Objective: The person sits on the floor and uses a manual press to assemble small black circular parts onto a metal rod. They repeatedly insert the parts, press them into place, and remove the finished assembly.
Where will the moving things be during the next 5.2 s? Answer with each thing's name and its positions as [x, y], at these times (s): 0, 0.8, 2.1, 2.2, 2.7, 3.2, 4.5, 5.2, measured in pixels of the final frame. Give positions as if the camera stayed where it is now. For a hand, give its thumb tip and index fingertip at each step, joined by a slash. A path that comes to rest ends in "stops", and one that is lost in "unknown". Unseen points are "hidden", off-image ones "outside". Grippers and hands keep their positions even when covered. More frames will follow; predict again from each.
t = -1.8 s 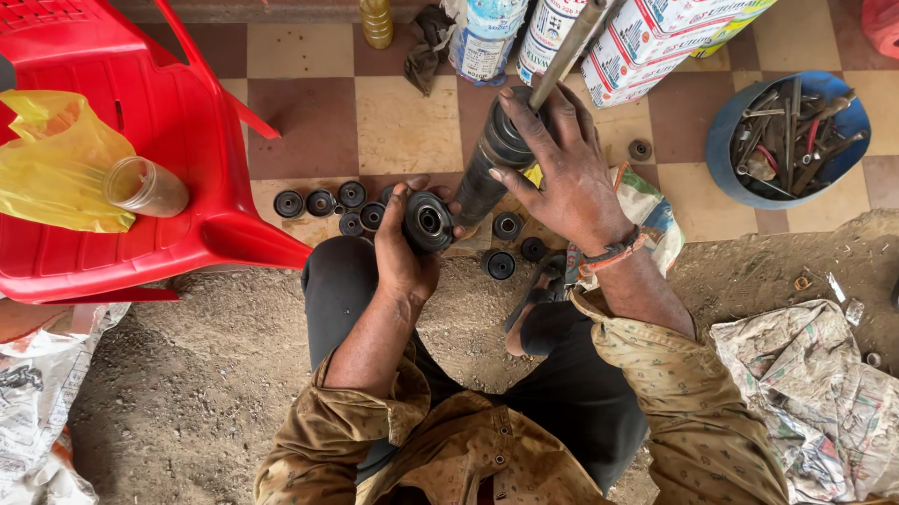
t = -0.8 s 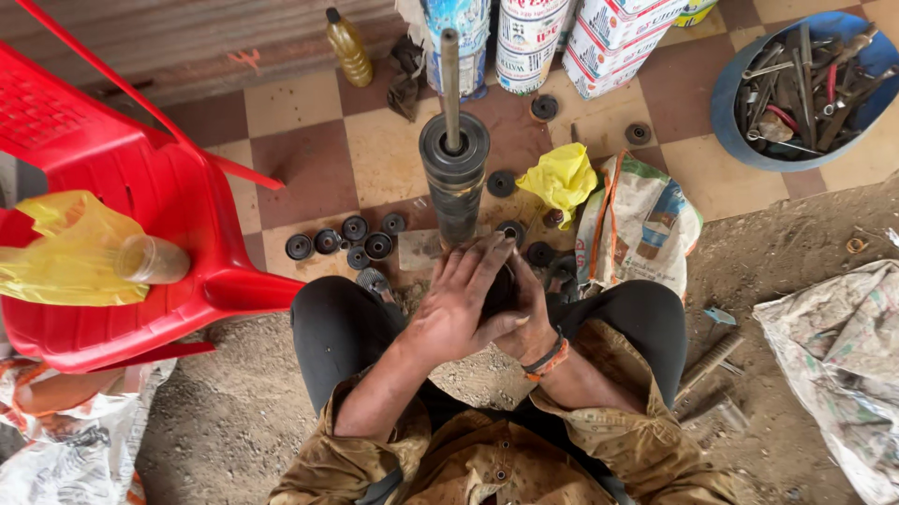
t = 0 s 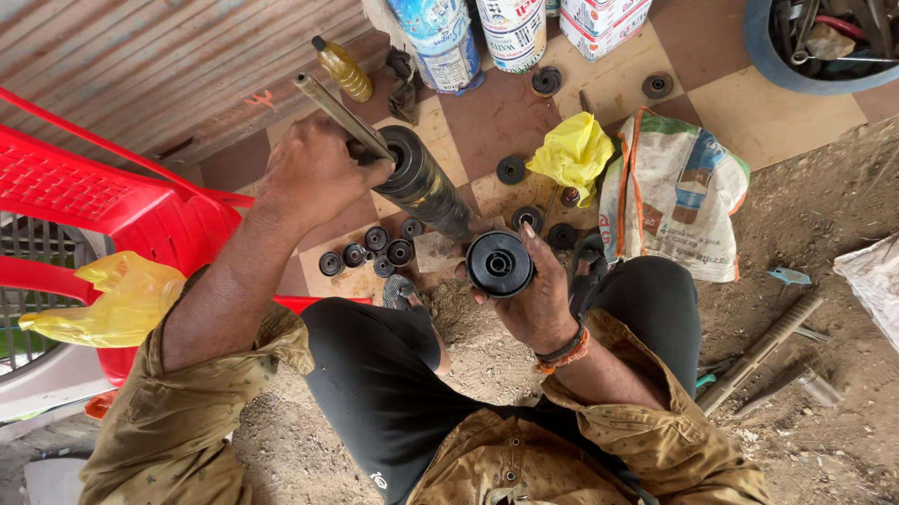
black impeller disc: [499, 262] [498, 265] [495, 272] [497, 270] [487, 280] [460, 290] [408, 306] [438, 285]
black cup-shaped housing with metal bush: [499, 265] [498, 267] [494, 271] [494, 270] [494, 264] [498, 264] [580, 221] [579, 214]
left hand: [385, 168]/[363, 151] [383, 168]/[367, 154] [486, 299]/[476, 263] [484, 296]/[474, 259] [473, 302]/[460, 272] [423, 307]/[444, 269] [388, 309]/[393, 280] [431, 303]/[421, 274]
right hand: [533, 225]/[479, 227] [531, 227]/[476, 227] [538, 230]/[471, 234] [535, 231]/[468, 235] [536, 234]/[477, 237] [542, 229]/[487, 235] [587, 205]/[593, 206] [591, 198]/[616, 188]

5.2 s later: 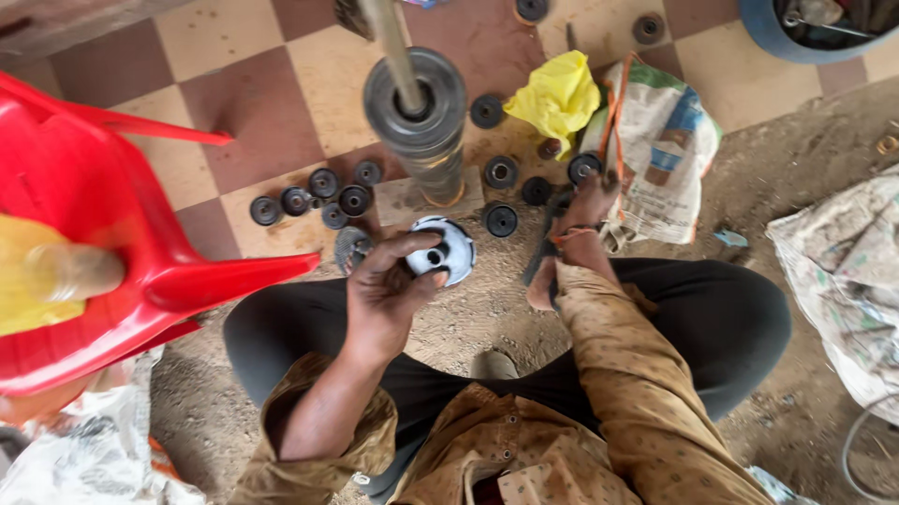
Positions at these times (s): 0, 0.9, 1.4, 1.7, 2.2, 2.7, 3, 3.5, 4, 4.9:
black impeller disc: [441, 252] [350, 224] outside outside outside outside [449, 98] [440, 100] [391, 108] [387, 110]
left hand: [443, 279]/[431, 243] [356, 250]/[329, 220] outside outside outside [356, 8]/outside [360, 47]/outside [377, 105]/[370, 88] [337, 132]/[308, 98] [339, 145]/[308, 95]
right hand: [598, 152]/[622, 143] [568, 156]/[549, 139] [556, 101]/[541, 82] [541, 103]/[535, 81] [535, 107]/[533, 86] [536, 109]/[532, 86] [546, 106]/[541, 86] [580, 302]/[573, 264] [549, 383]/[529, 325] [535, 389]/[523, 365]

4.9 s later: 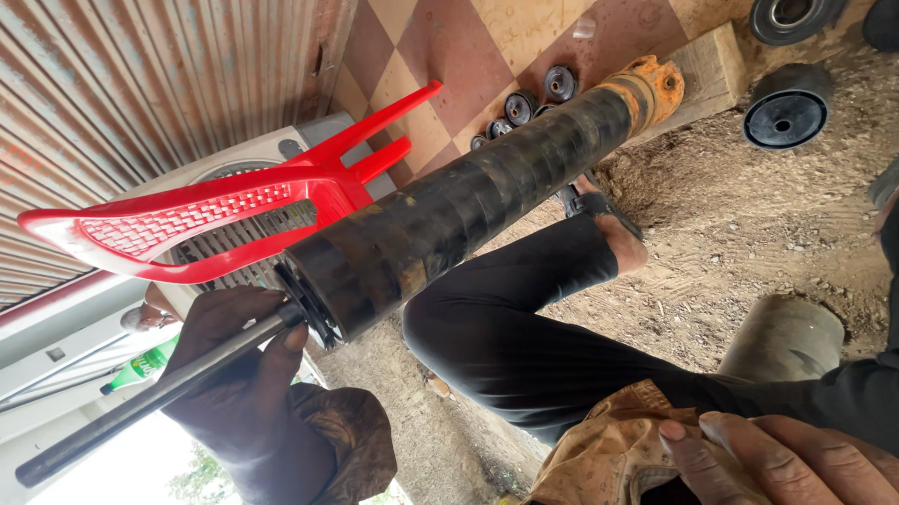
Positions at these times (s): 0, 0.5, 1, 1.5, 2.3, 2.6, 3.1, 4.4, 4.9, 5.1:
black impeller disc: [305, 306] [299, 305] [302, 301] [303, 300] [304, 317] [287, 324] [345, 291] [311, 281] [318, 276] [322, 272]
thin metal gauge rod: outside outside outside outside outside outside outside [418, 240] [398, 246] [398, 240]
left hand: [301, 331]/[263, 303] [297, 324]/[262, 308] [298, 320]/[265, 304] [296, 323]/[261, 300] [311, 305]/[299, 297] [304, 324]/[286, 302] [368, 316]/[313, 298] [319, 270]/[289, 264] [323, 267]/[299, 259] [328, 263]/[302, 254]
right hand: [693, 476]/[685, 437] [694, 470]/[684, 435] [688, 469]/[686, 437] [702, 472]/[692, 419] [749, 373]/[813, 309] [817, 124]/[836, 114] outside [450, 357]/[460, 351] [428, 363]/[440, 353] [429, 357]/[433, 344]

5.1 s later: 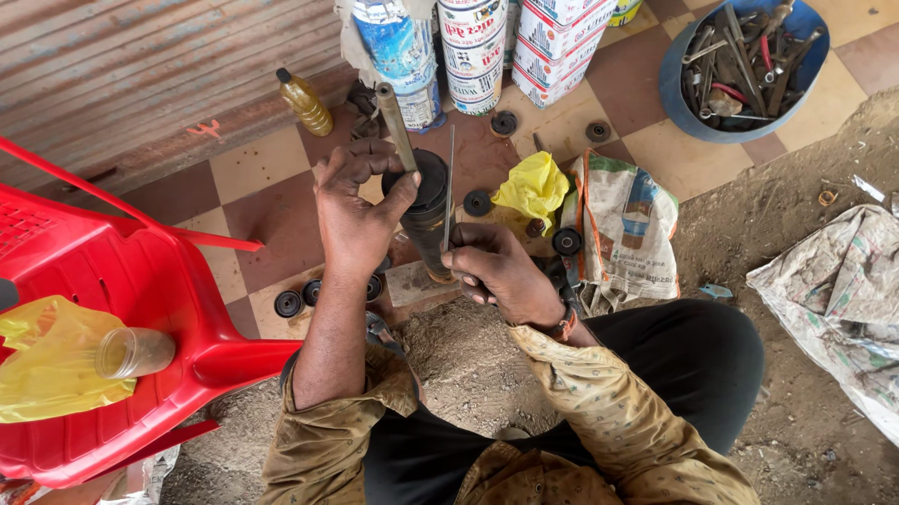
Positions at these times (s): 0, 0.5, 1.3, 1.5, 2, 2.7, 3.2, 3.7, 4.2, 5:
black impeller disc: [420, 178] [422, 181] [423, 183] [420, 184] [398, 196] [378, 194] [361, 203] [338, 212] [360, 207] [401, 206]
thin metal gauge rod: [449, 191] [446, 202] [438, 199] [438, 196] [421, 196] [419, 191] [417, 190] [455, 158] [491, 265] [513, 270]
left hand: [412, 182]/[397, 171] [415, 184]/[403, 169] [418, 186]/[403, 173] [414, 187]/[398, 174] [395, 200]/[378, 184] [377, 200]/[372, 179] [357, 207]/[353, 184] [337, 214]/[329, 189] [366, 218]/[351, 213] [416, 216]/[392, 199]
right hand: [450, 260]/[444, 261] [448, 271]/[447, 277] [447, 240]/[450, 262] [448, 235]/[435, 263] [432, 243]/[421, 268] [434, 238]/[418, 250] [433, 242]/[426, 260] [471, 218]/[459, 218] [488, 275]/[490, 279] [544, 259]/[561, 240]

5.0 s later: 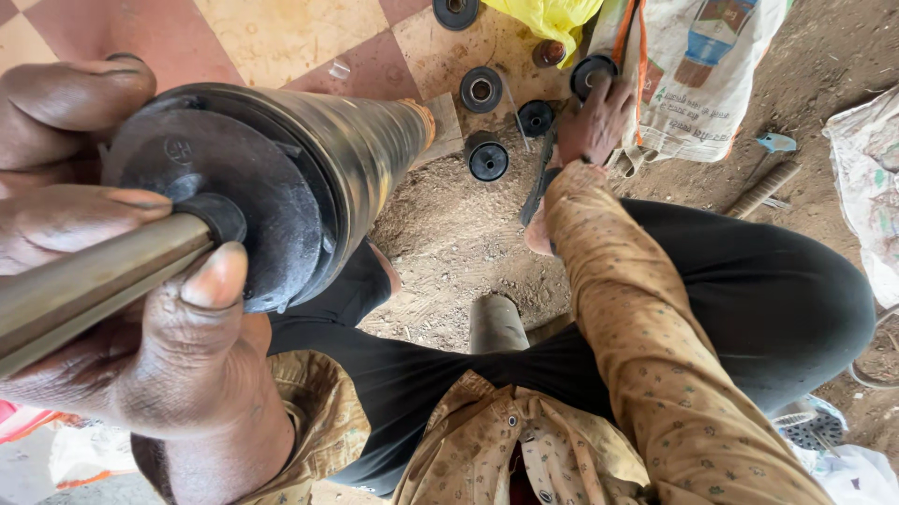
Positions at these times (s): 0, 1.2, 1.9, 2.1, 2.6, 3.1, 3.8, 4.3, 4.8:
black impeller disc: [214, 208] [177, 79] hidden hidden hidden hidden hidden hidden hidden
black cup-shaped housing with metal bush: [594, 77] hidden outside [146, 89] [145, 108] [132, 126] [69, 131] [52, 258] [133, 219]
left hand: [265, 241]/[176, 189] [365, 162]/outside [376, 180]/outside [376, 165]/outside [383, 151]/outside [390, 153]/outside [328, 154]/outside [357, 207]/outside unknown

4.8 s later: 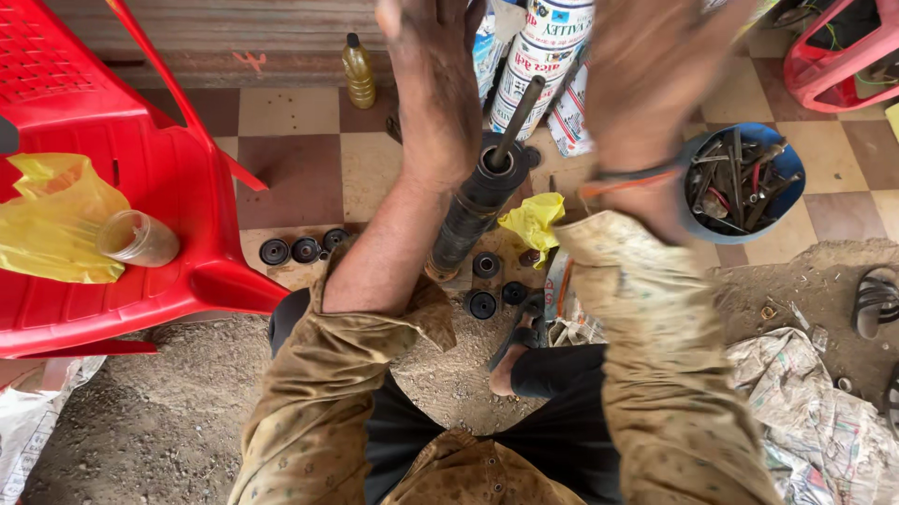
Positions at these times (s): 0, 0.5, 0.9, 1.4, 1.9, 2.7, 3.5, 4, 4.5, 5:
left hand: [410, 52]/outside [434, 55]/[468, 6] [475, 180]/[444, 106] [459, 187]/[442, 138] [420, 167]/[421, 152] [428, 176]/[427, 159] [428, 178]/[427, 163] [420, 176]/[419, 160] [491, 229]/[427, 153] [365, 215]/[401, 211]
right hand: outside [614, 50]/[563, 5] [604, 155]/[555, 132] [588, 192]/[543, 183] [625, 203]/[573, 192] [614, 210]/[571, 203] [594, 219]/[573, 221] [582, 220]/[567, 224] [552, 207]/[542, 207] [517, 240]/[519, 234]

